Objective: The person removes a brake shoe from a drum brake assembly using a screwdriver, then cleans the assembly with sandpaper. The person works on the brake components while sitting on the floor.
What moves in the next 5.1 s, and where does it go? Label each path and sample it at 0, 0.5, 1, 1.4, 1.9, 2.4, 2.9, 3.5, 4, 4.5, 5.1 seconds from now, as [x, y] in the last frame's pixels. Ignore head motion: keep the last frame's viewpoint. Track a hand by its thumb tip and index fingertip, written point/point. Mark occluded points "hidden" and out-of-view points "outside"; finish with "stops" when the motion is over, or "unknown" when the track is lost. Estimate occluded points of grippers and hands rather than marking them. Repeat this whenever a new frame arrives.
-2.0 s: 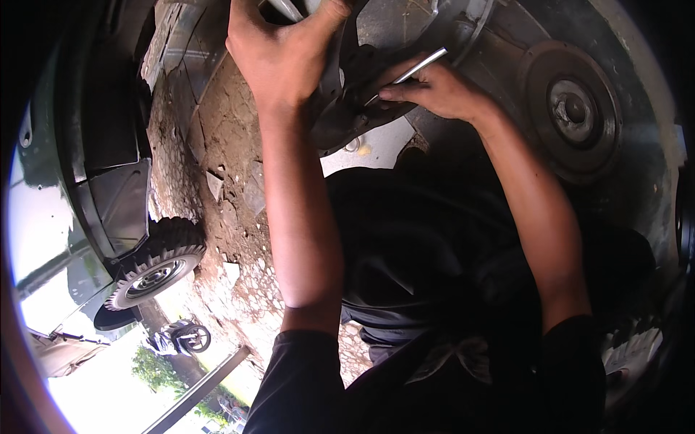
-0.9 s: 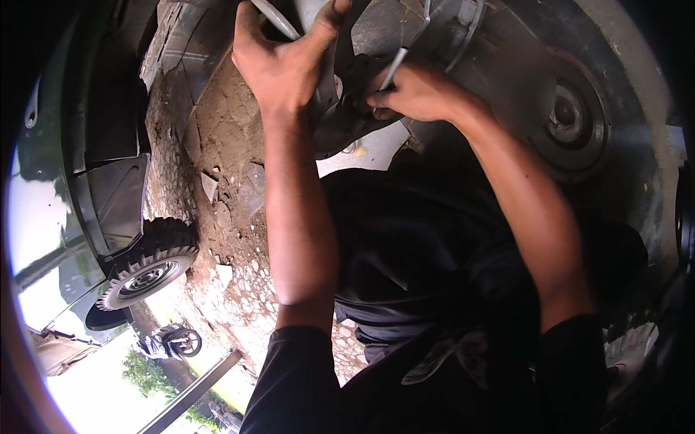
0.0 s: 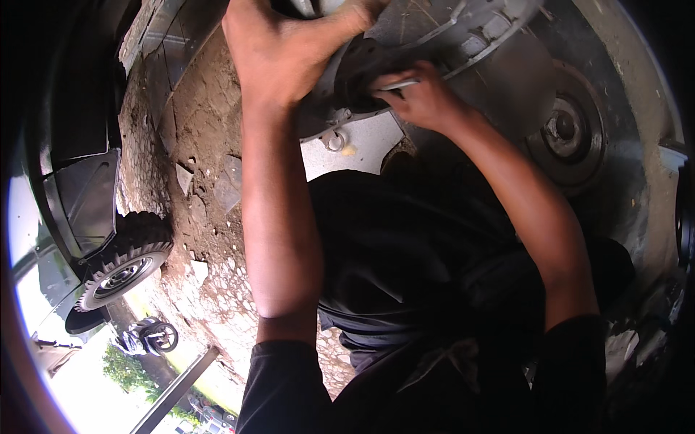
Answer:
gray cast metal housing: [396, 27] [381, 35] [383, 33] [393, 38] [422, 28] [407, 33] [421, 40] [411, 35] [415, 32] [409, 34] [371, 37]
thin metal-handled tool: [395, 85] [397, 80] [407, 75] [470, 66] [432, 93] [416, 112] [412, 87] [462, 83] [427, 92] [487, 86] [568, 178]
left hand: outside outside outside outside outside outside outside outside outside [374, 5]/outside [300, 44]/[243, 24]
right hand: [380, 96]/[380, 92] [383, 99]/[377, 91] [388, 98]/[382, 86] [441, 85]/[445, 82] [398, 96]/[392, 89] [393, 108]/[388, 103] [395, 96]/[387, 93] [431, 79]/[429, 79] [406, 88]/[408, 81] [459, 89]/[465, 86] [569, 160]/[559, 143]

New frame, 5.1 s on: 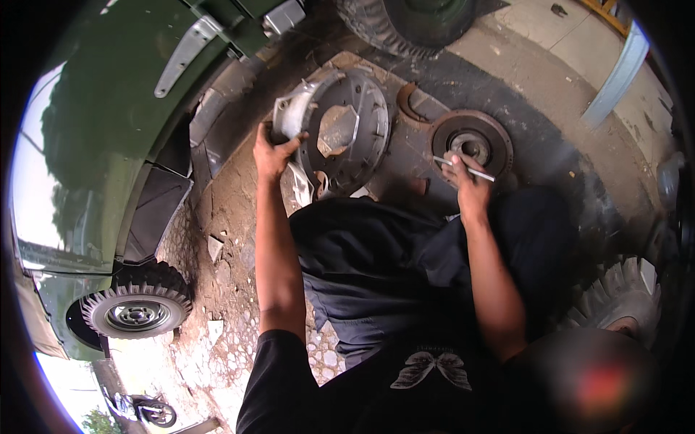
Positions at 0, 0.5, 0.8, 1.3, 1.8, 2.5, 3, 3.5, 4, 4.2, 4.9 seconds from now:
gray cast metal housing: [337, 132] [342, 136] [329, 146] [322, 155] [319, 152] [320, 153] [328, 147] [348, 124] [364, 116] [357, 122] [331, 153]
thin metal-handled tool: [465, 168] [519, 243] [510, 219] [491, 176] [500, 160] [384, 114] [394, 119] [409, 89] [400, 100] [395, 105] [375, 128]
left hand: [304, 137]/[276, 126] [301, 147]/[269, 121] [307, 141]/[278, 117] [286, 160]/[264, 142] [292, 149]/[265, 127] [240, 164]/[250, 169] [295, 162]/[254, 151] [307, 170]/[273, 166] [340, 183]/[306, 166] [341, 197]/[307, 169] [300, 183]/[276, 171]
right hand: [454, 155]/[450, 152] [535, 237]/[509, 215] [528, 215]/[506, 195] [504, 169]/[487, 160] [513, 146]/[487, 142] [371, 127]/[381, 107] [377, 129]/[390, 124] [407, 79]/[417, 70] [406, 69]/[412, 52] [400, 76]/[399, 56] [362, 117]/[346, 99]

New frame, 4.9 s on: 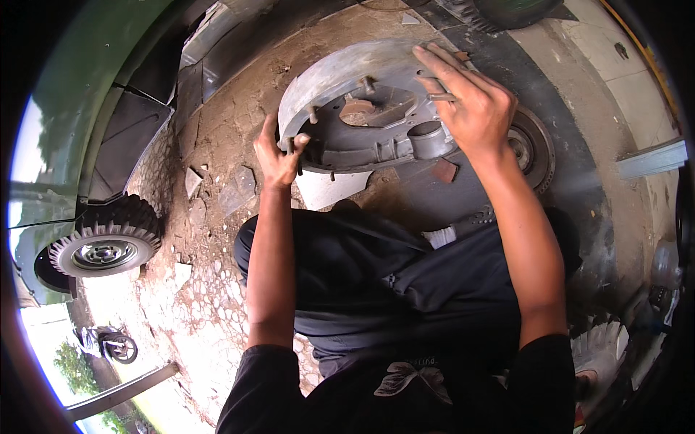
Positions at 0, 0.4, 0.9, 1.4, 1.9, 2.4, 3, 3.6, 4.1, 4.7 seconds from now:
gray cast metal housing: [367, 106] [364, 106] [374, 107] [367, 102] [359, 103] [363, 97] [361, 97] [360, 96] [345, 96] [354, 93]
thin metal-handled tool: [442, 98] [457, 104] [477, 122] [495, 141] [421, 155] [421, 154] [421, 153] [423, 159] [425, 148] [422, 144]
left hand: [313, 133]/[284, 110] [300, 126]/[276, 112] [313, 148]/[275, 86] [345, 84]/[322, 64] [365, 106]/[335, 79] [373, 107]/[340, 77] [370, 107]/[336, 79] [362, 94]/[333, 70] [360, 85]/[328, 77] [364, 85]/[333, 73]
right hand: [426, 76]/[418, 47] [432, 72]/[429, 54] [458, 70]/[459, 60] [519, 121]/[490, 111] [398, 156]/[406, 156] [398, 148]/[404, 142] [404, 153]/[403, 151] [400, 162]/[399, 158] [402, 152]/[401, 148] [402, 144]/[399, 146]

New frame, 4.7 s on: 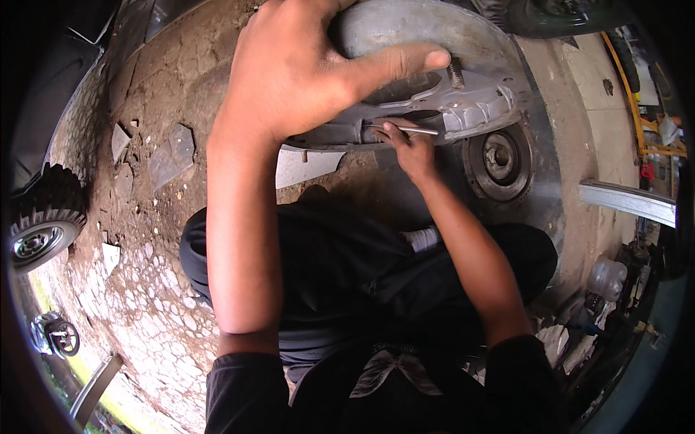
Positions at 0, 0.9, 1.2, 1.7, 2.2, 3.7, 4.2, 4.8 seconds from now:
gray cast metal housing: [413, 74] [407, 81] [410, 74] [404, 71] [393, 75] [396, 77] [399, 84] [388, 86]
thin metal-handled tool: [407, 129] [394, 136] [378, 143] [374, 132] [389, 152] [386, 150] [399, 159] [394, 169]
left hand: [442, 72]/[382, 31] [438, 73]/[383, 29] [444, 73]/[384, 30] [434, 80]/[362, 39] [463, 66]/[377, 38] [447, 71]/[373, 34] [447, 71]/[383, 26] [456, 76]/[386, 29]
right hand: [386, 124]/[378, 124] [373, 138]/[373, 136] [359, 140]/[358, 135] [359, 136]/[358, 134] [370, 144]/[365, 139] [370, 147]/[366, 141] [378, 143]/[372, 136] [378, 147]/[368, 139]

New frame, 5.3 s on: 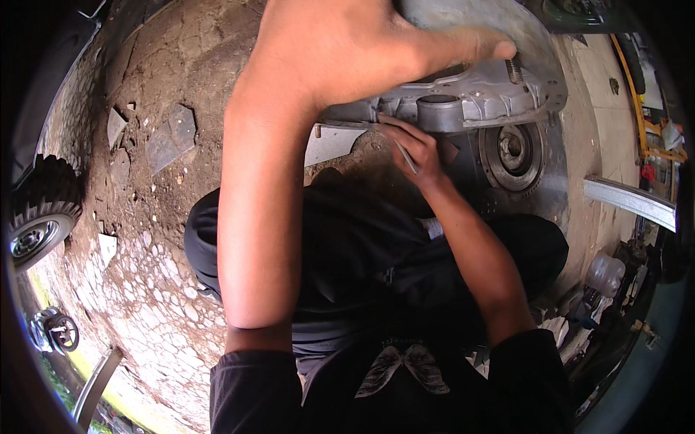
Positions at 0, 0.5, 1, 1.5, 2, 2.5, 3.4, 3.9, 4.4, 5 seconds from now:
gray cast metal housing: [445, 65] [451, 66] [454, 66] [462, 70] [465, 69] [456, 69] [443, 66] [452, 68] stops
thin metal-handled tool: [402, 152] [399, 135] [410, 125] [390, 96] [355, 97] [397, 104] [387, 104] [369, 86] [335, 103] [357, 120]
left hand: [514, 62]/[439, 6] [509, 53]/[435, 2] [501, 65]/[442, 1] [493, 64]/[434, 3] [481, 58]/outside [489, 60]/outside [492, 49]/[409, 5] [484, 44]/outside [459, 20]/outside [460, 12]/outside
right hand: [387, 132]/[379, 124] [382, 128]/[380, 123] [383, 123]/[383, 120] [354, 105]/[354, 111] [335, 107]/[339, 109] [364, 111]/[366, 111] [375, 114]/[368, 108] [337, 99]/[335, 98] [329, 89]/[322, 88] [321, 108]/[325, 104]

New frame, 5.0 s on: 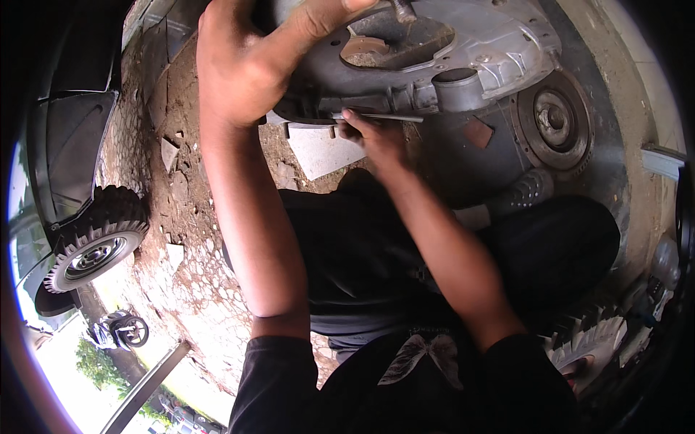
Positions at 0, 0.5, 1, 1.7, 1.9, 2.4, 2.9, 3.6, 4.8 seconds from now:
gray cast metal housing: [402, 49] [384, 52] [383, 51] [381, 52] [382, 52] [396, 47] [398, 40] [396, 37] [411, 43]
thin metal-handled tool: [380, 116] [359, 125] [372, 104] [359, 129] [360, 87] [405, 99] [367, 99] [323, 122] [305, 63]
left hand: outside outside [402, 9]/outside [411, 2]/outside outside outside outside outside [277, 10]/outside
right hand: [340, 111]/[345, 105] [321, 106]/[331, 107] [328, 117]/[339, 112] [328, 108]/[335, 108] [327, 103]/[337, 95] [367, 96]/[372, 97] [339, 92]/[330, 87] [300, 113]/[291, 99] [277, 90]/[279, 84]

